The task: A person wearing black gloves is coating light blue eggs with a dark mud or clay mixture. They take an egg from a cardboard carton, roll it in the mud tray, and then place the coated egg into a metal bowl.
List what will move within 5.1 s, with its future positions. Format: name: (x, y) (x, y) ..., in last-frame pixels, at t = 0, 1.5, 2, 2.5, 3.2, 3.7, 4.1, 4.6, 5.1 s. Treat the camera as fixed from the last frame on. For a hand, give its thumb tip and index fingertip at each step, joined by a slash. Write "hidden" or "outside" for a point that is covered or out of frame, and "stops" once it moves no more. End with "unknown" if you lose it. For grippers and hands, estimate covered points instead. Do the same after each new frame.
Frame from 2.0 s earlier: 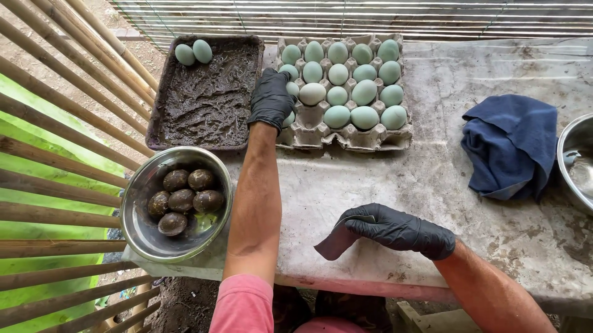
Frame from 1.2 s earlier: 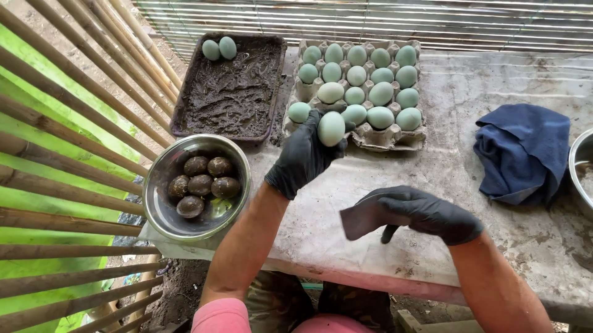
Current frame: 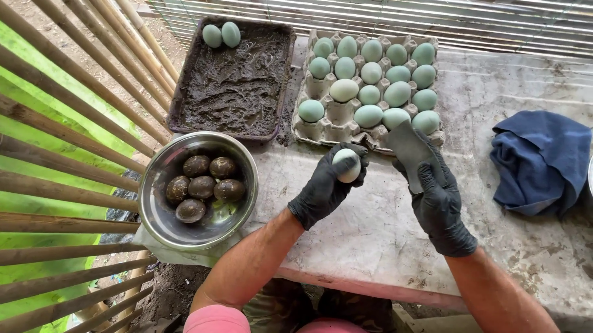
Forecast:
pale blue egg: (347, 166) (343, 169) (349, 164) (352, 159) (350, 156) (357, 168) (349, 154) (347, 152) (346, 158)
piece of sandpaper: (410, 153) (399, 301) hidden hidden (381, 154) (363, 163) (356, 158) (354, 172) (359, 158)
left hand: (356, 155)/(360, 151) (333, 139)/(351, 149) (330, 133)/(359, 140) (347, 147)/(360, 140) (342, 139)/(353, 143) (346, 143)/(358, 141) (344, 134)/(355, 140) (343, 132)/(352, 131) (351, 137)/(360, 132)
right hand: (415, 151)/(416, 137) (493, 301)/(485, 283) unknown

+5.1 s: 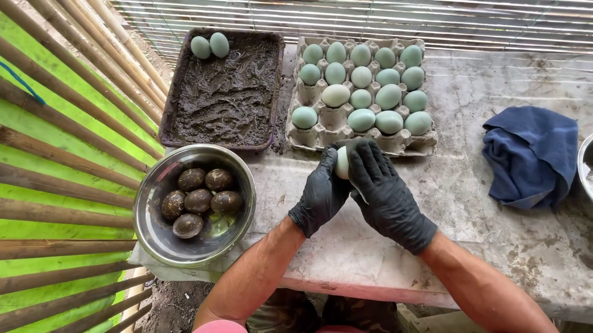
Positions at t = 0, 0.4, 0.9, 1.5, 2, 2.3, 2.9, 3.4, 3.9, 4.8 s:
pale blue egg: (344, 163) (345, 164) (340, 165) (335, 160) (340, 167) (345, 167) (326, 165) (332, 163) (337, 161) (345, 169)
piece of sandpaper: (357, 162) (358, 162) (358, 170) (348, 178) (352, 158) (357, 163) (351, 172) (350, 167) (351, 163) (356, 159)
left hand: (348, 142)/(356, 137) (340, 141)/(350, 138) (348, 154)/(346, 148) (334, 147)/(337, 145) (341, 151)/(345, 148) (341, 151)/(344, 149) (346, 151)/(338, 152) (338, 151)/(332, 147) (336, 151)/(340, 146) (336, 150)/(349, 157)
right hand: (346, 194)/(343, 157) (349, 189)/(350, 151) (351, 197)/(351, 157) (339, 203)/(337, 167) (345, 192)/(342, 155) (349, 188)/(352, 149) (346, 202)/(342, 166) (351, 199)/(347, 162) (344, 203)/(340, 167) (346, 196)/(346, 158)

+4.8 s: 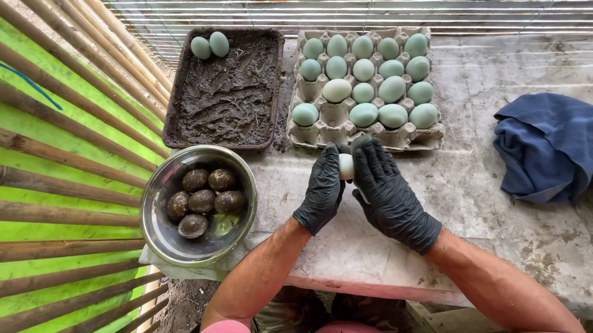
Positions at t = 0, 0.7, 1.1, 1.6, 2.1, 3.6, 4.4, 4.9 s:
pale blue egg: (347, 166) (347, 156) (360, 153) (352, 158) (346, 157) (356, 151) (342, 163) (341, 169)
piece of sandpaper: (358, 155) (374, 143) (388, 155) (384, 152) (374, 144) (357, 167) (356, 154) (354, 154)
left hand: (337, 147)/(351, 154) (325, 141)/(350, 135) (355, 155)/(356, 132) (356, 156)/(356, 135) (332, 144)/(345, 133) (351, 156)/(354, 141) (337, 143)/(349, 139) (319, 144)/(348, 146)
right hand: (348, 193)/(346, 156) (376, 171)/(379, 135) (389, 166)/(390, 132) (382, 161)/(382, 131) (376, 169)/(375, 136) (352, 206)/(349, 167) (352, 196)/(345, 161) (352, 200)/(347, 160)

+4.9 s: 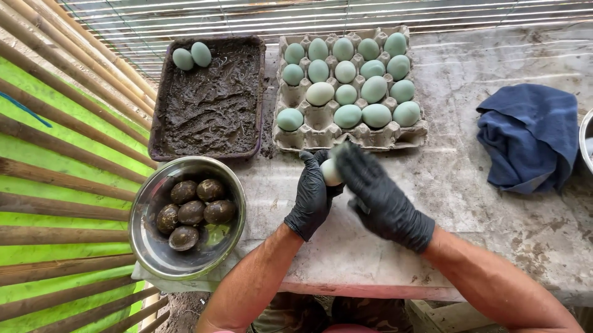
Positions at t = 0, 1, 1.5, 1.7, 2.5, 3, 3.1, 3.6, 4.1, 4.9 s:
pale blue egg: (331, 172) (331, 165) (336, 174) (338, 178) (329, 175) (321, 177) (330, 177) (322, 171) (330, 166) (330, 155)
piece of sandpaper: (341, 157) (365, 168) (334, 176) (348, 156) (340, 155) (333, 170) (343, 153) (327, 178) (343, 150) (332, 164)
left hand: (308, 148)/(336, 148) (311, 151)/(341, 152) (316, 148)/(336, 157) (319, 149)/(338, 154) (319, 151)/(333, 151) (308, 147)/(338, 159) (311, 147)/(339, 160) (315, 147)/(340, 161) (309, 144)/(336, 148) (326, 148)/(337, 145)
right hand: (341, 203)/(334, 164) (356, 184)/(352, 145) (337, 217)/(329, 174) (341, 193)/(338, 154) (338, 198)/(330, 163) (335, 213)/(323, 179) (341, 196)/(336, 159) (331, 223)/(317, 190) (341, 192)/(330, 160) (336, 203)/(321, 172)

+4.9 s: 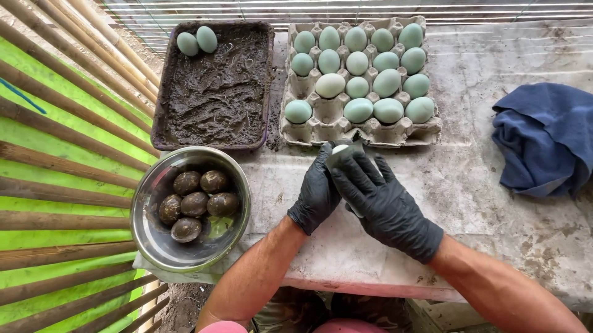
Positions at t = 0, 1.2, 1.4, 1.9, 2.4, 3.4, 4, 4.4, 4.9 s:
pale blue egg: (340, 151) (344, 157) (343, 148) (337, 162) (347, 170) (335, 154) (347, 172) (348, 174) (344, 161)
piece of sandpaper: (343, 160) (361, 145) (346, 159) (355, 149) (357, 143) (354, 149) (352, 148) (351, 146) (345, 155)
left hand: (337, 143)/(348, 140) (340, 140)/(349, 142) (344, 142)/(354, 139) (338, 145)/(346, 147) (348, 141)/(364, 151) (329, 140)/(345, 139) (343, 139)/(354, 140) (337, 140)/(349, 141) (336, 148)/(356, 161)
right hand: (344, 200)/(332, 168) (352, 189)/(347, 154) (344, 200)/(333, 170) (352, 195)/(342, 163) (350, 189)/(344, 156) (351, 194)/(340, 163) (352, 191)/(344, 157) (351, 189)/(342, 155) (346, 200)/(333, 170)

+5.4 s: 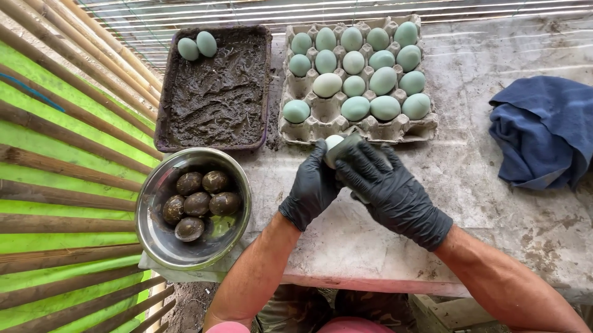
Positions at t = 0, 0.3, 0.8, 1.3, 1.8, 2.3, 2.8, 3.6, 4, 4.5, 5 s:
pale blue egg: (334, 146) (337, 144) (334, 152) (351, 162) (344, 167) (349, 172) (349, 168) (350, 151) (352, 153) (352, 141) (354, 145)
piece of sandpaper: (343, 151) (340, 152) (346, 146) (357, 145) (345, 149) (359, 162) (359, 163) (360, 163) (366, 156) (356, 159) (349, 166)
left hand: (330, 131)/(347, 141) (332, 135)/(347, 142) (334, 135)/(346, 137) (343, 142)/(355, 147) (341, 140)/(358, 151) (367, 162)/(371, 152) (346, 145)/(361, 150) (349, 135)/(364, 143) (356, 133)/(369, 139) (348, 133)/(359, 136) (356, 144)/(363, 135)
right hand: (345, 191)/(331, 160) (342, 197)/(328, 167) (345, 193)/(335, 159) (359, 183)/(346, 152) (355, 192)/(339, 164) (360, 191)/(346, 169) (365, 191)/(350, 169) (362, 198)/(348, 174) (364, 191)/(349, 167) (361, 196)/(346, 171) (354, 203)/(338, 176)

